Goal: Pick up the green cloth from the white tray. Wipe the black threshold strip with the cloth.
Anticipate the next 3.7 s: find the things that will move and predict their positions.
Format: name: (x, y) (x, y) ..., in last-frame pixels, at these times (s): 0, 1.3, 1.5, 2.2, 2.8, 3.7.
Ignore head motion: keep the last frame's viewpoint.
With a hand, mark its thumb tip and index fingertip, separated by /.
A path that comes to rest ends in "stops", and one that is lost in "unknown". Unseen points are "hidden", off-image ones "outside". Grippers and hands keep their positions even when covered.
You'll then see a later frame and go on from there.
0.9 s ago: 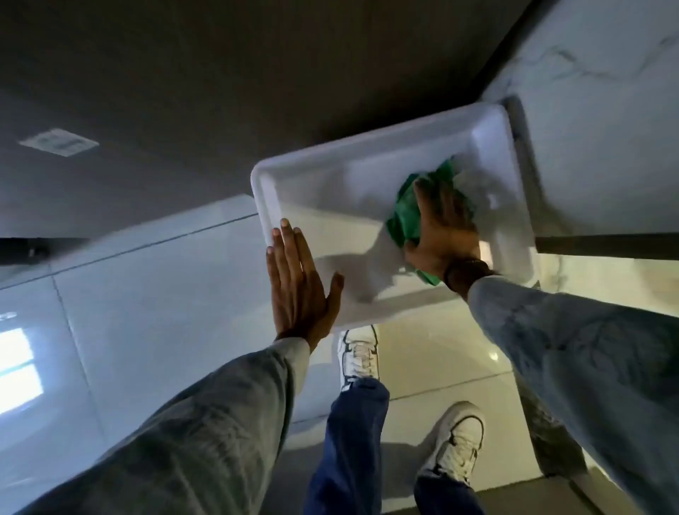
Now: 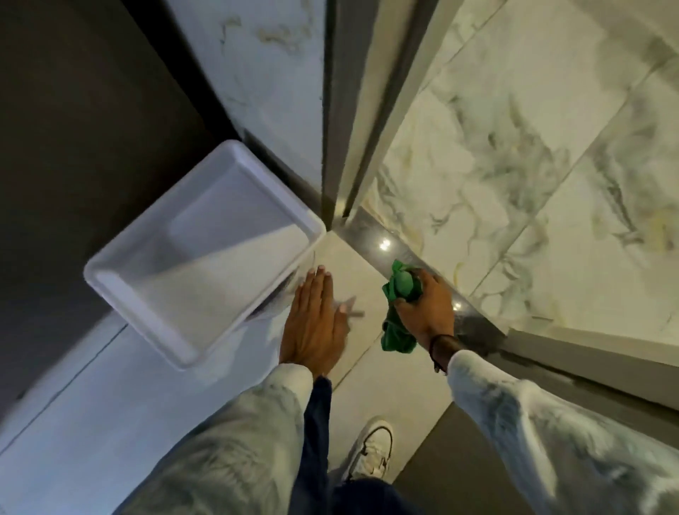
green cloth: (401, 306) (371, 231) (378, 257) (404, 273) (452, 311) (450, 312)
left hand: (339, 307)/(325, 282) (342, 257)/(327, 240) (343, 258)/(328, 240) (355, 266)/(341, 249) stops
right hand: (393, 298)/(404, 278) (363, 225)/(379, 211) (369, 255)/(380, 234) (397, 267)/(413, 252) (450, 304)/(471, 300) (442, 308)/(460, 301)

